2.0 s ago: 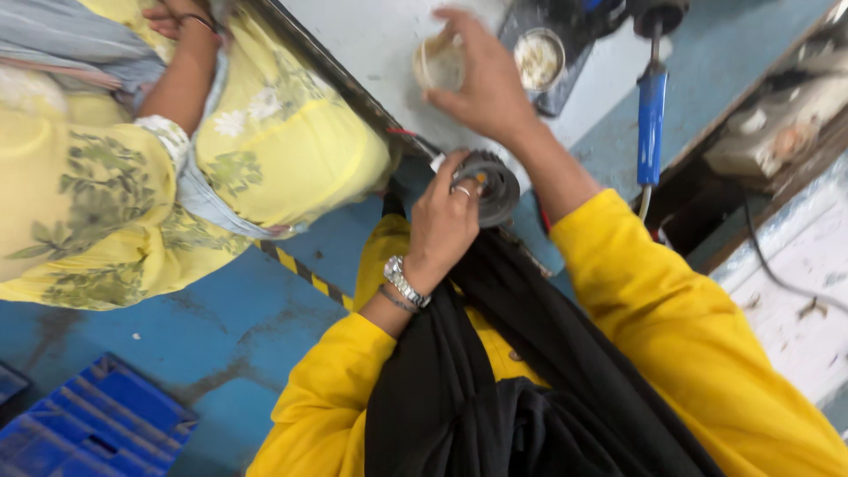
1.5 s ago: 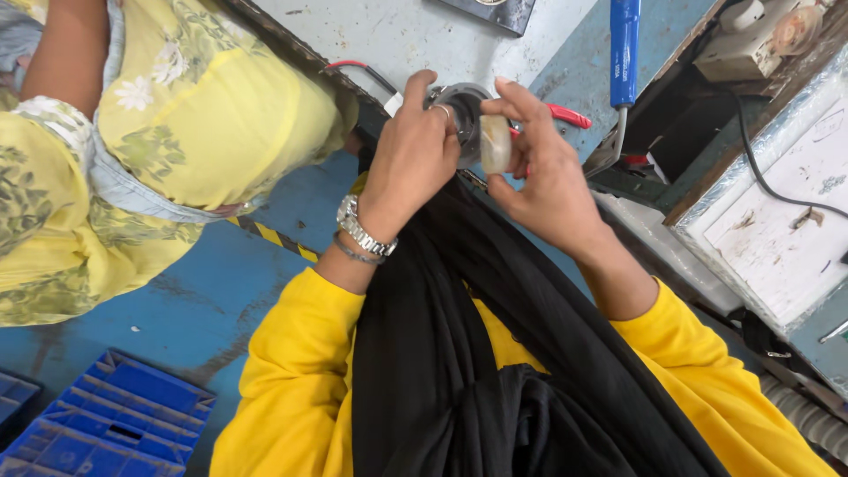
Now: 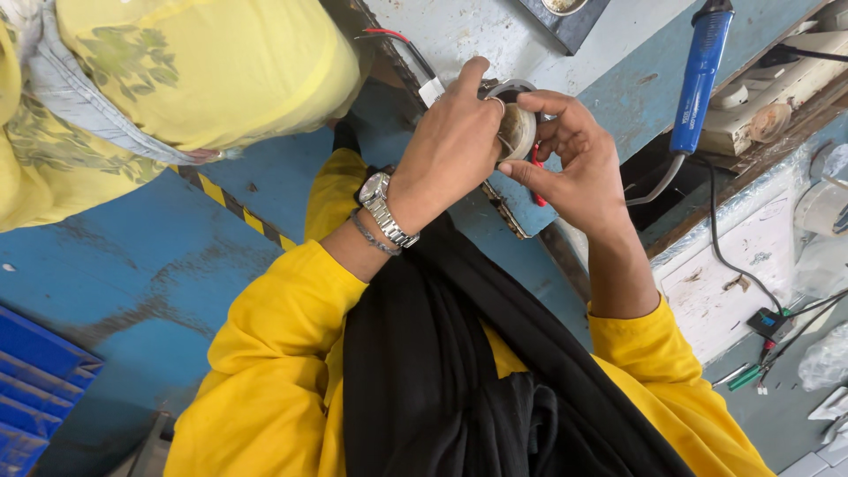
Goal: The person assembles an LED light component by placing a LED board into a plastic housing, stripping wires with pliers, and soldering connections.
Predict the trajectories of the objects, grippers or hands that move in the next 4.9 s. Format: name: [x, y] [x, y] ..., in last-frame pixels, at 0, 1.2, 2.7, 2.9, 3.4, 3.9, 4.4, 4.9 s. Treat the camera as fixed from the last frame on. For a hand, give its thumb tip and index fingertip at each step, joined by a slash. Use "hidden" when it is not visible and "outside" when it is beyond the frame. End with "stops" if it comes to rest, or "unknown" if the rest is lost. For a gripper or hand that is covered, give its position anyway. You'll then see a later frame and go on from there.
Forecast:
small round clear flux container: [514, 131] [540, 134] [525, 131] [526, 129] [540, 133] [574, 172] [574, 165] [559, 148]
round grey LED light housing with wires: [510, 103] [515, 113] [514, 102] [513, 100] [518, 104] [498, 132] [470, 138] [476, 139]
left hand: [487, 134]/[484, 125] [492, 130]/[488, 120] [496, 129]/[490, 115] [496, 128]/[490, 112] [494, 133]/[490, 114] [484, 136]/[473, 134] [458, 122]/[451, 123] [461, 137]/[455, 135]
right hand: [501, 169]/[524, 101] [533, 171]/[557, 102] [519, 165]/[533, 96] [520, 161]/[535, 96] [542, 151]/[556, 95] [568, 185]/[612, 159] [554, 174]/[607, 165] [544, 187]/[599, 174]

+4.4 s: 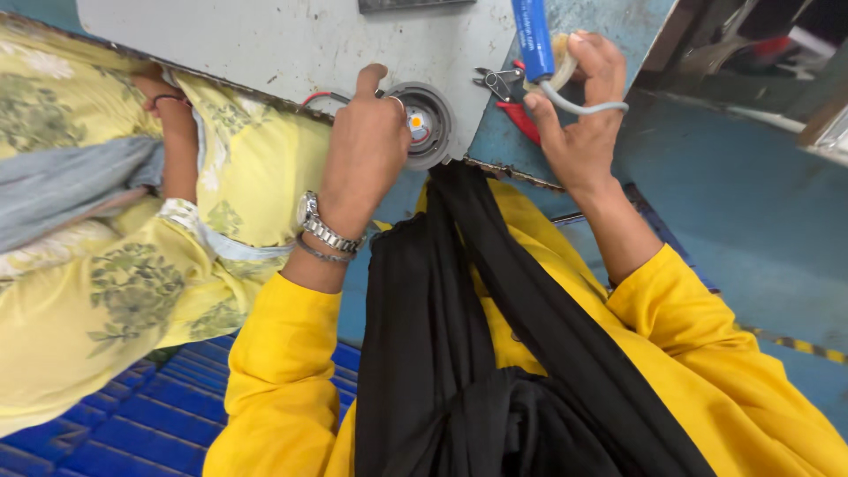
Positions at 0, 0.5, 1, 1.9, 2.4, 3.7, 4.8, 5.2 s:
round grey LED light housing with wires: [417, 126] [419, 125] [411, 117] [412, 124] [407, 113] [410, 127] [404, 126] [398, 127]
left hand: [395, 124]/[391, 129] [403, 134]/[397, 136] [395, 129]/[388, 129] [393, 130]/[391, 130] [394, 124]/[389, 127] [398, 134]/[393, 131] [384, 121]/[381, 117] [375, 117]/[379, 102]
right hand: [528, 93]/[575, 42] [526, 114]/[568, 60] [403, 185]/[415, 123] [447, 184]/[409, 130] [412, 186]/[416, 118] [452, 160]/[423, 123] [440, 146]/[426, 128] [433, 156]/[420, 130]

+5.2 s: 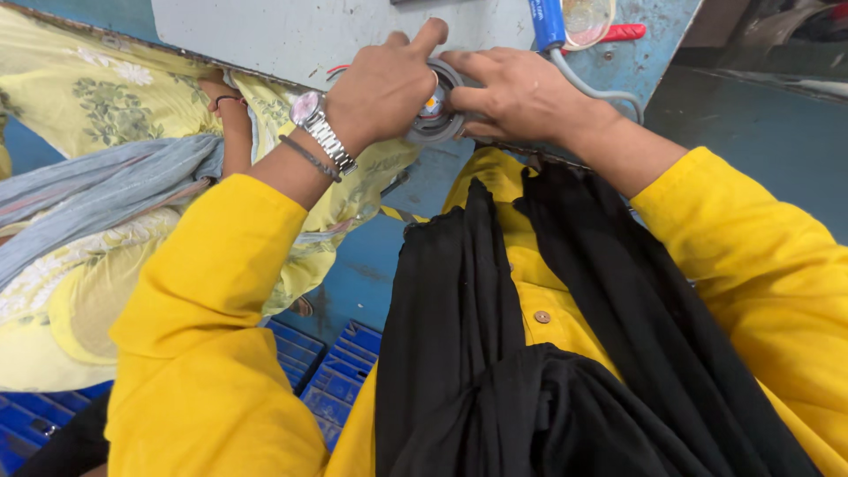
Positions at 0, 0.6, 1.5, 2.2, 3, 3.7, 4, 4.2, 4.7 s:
round grey LED light housing with wires: [433, 103] [438, 105] [437, 100] [432, 88] [435, 79] [436, 81] stops
left hand: [412, 96]/[415, 81] [413, 102]/[410, 91] [412, 100]/[408, 91] [422, 101]/[409, 95] [424, 146]/[423, 96] [424, 136]/[424, 85] [423, 137]/[427, 87] [425, 139]/[429, 88] [411, 126]/[416, 96]
right hand: [469, 129]/[454, 103] [475, 127]/[458, 103] [480, 126]/[467, 90] [458, 127]/[458, 63] [470, 111]/[461, 48] [470, 113]/[462, 51] [471, 113]/[463, 53] [472, 112]/[464, 52] [500, 106]/[505, 47]

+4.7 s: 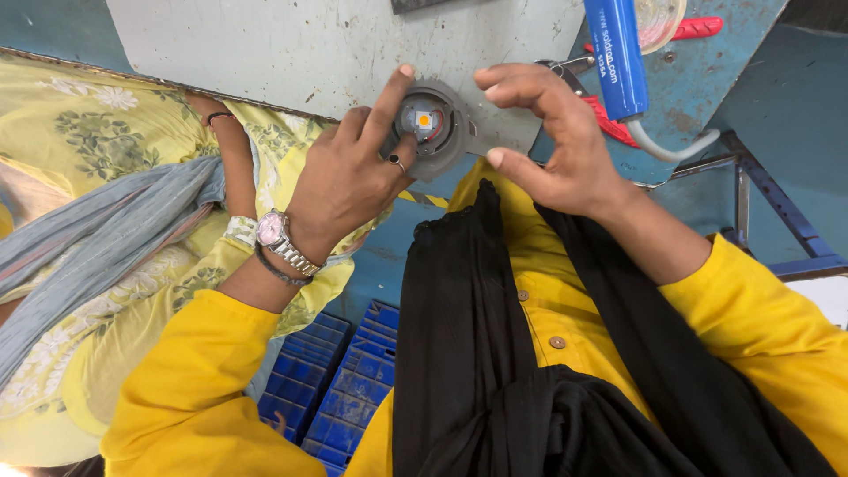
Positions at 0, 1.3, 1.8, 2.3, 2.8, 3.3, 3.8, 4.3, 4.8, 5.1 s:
blue-handled soldering iron: [613, 37] [571, 47] [635, 54] [700, 61] [725, 110] [747, 152] [707, 163] [642, 184] [615, 165] [623, 153]
left hand: [400, 170]/[402, 141] [391, 156]/[378, 152] [401, 164]/[398, 139] [401, 160]/[402, 138] [404, 154]/[401, 140] [399, 164]/[395, 144] [404, 167]/[391, 141] [397, 151]/[390, 137] [393, 161]/[391, 137] [393, 167]/[397, 140]
right hand: [490, 156]/[490, 97] outside unknown

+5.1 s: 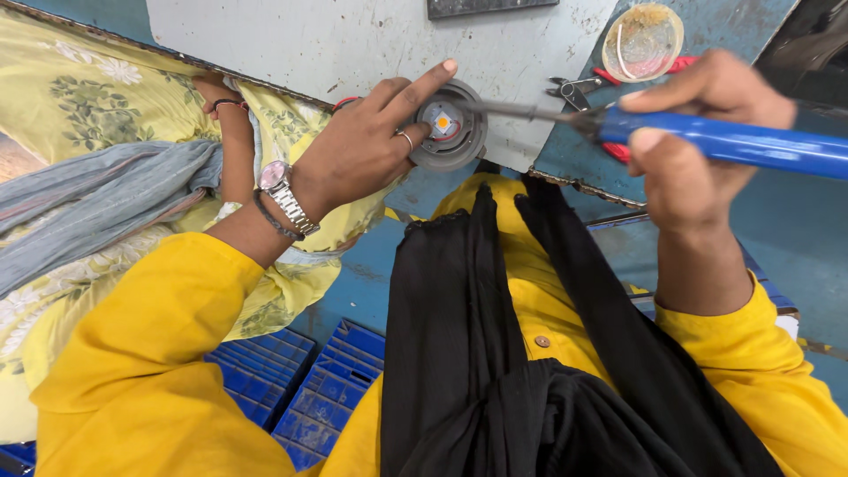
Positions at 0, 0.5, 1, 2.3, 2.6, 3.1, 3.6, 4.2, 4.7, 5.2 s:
round grey LED light housing with wires: [445, 125] [433, 120] [429, 106] [426, 110] [426, 115] [432, 117] [436, 117] stops
blue-handled soldering iron: [649, 130] [486, 148] [642, 78] outside hidden hidden hidden hidden hidden hidden
left hand: [406, 152]/[415, 125] [415, 162]/[416, 131] [413, 150]/[408, 126] [396, 143]/[397, 133] [398, 142]/[395, 136] [402, 146]/[401, 132] [406, 150]/[403, 136] [424, 154]/[412, 128] [437, 151]/[417, 120] [427, 152]/[416, 131]
right hand: [659, 126]/[649, 103] [462, 168]/[473, 158] [628, 111]/[644, 47] [506, 0]/outside [433, 103]/[436, 92] [437, 109]/[434, 85] [437, 104]/[429, 85] [438, 98]/[426, 74] [441, 100]/[434, 78] [448, 105]/[447, 89]

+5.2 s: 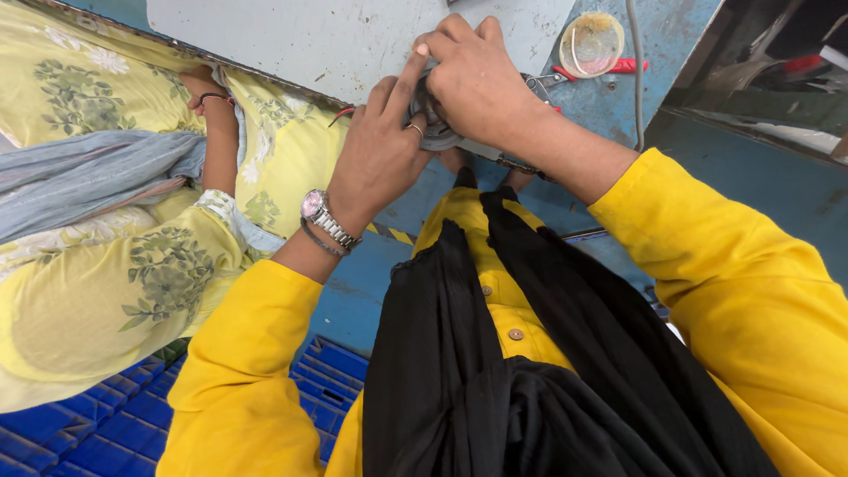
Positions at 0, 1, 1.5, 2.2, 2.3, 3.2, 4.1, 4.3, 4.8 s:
round grey LED light housing with wires: [435, 115] [439, 115] [440, 109] [443, 105] [447, 106] [466, 108] [472, 88] [463, 86] [470, 86]
blue-handled soldering iron: hidden hidden hidden hidden hidden hidden [781, 123] [761, 127] [731, 141]
left hand: [423, 146]/[413, 125] [422, 145]/[418, 125] [417, 131]/[410, 121] [418, 138]/[412, 125] [423, 144]/[419, 123] [434, 139]/[429, 127] [436, 115]/[440, 99] [429, 122]/[424, 111] [429, 121]/[431, 107]
right hand: [444, 101]/[443, 86] [450, 99]/[446, 82] [465, 97]/[459, 92] [578, 43]/[569, 51] outside unknown

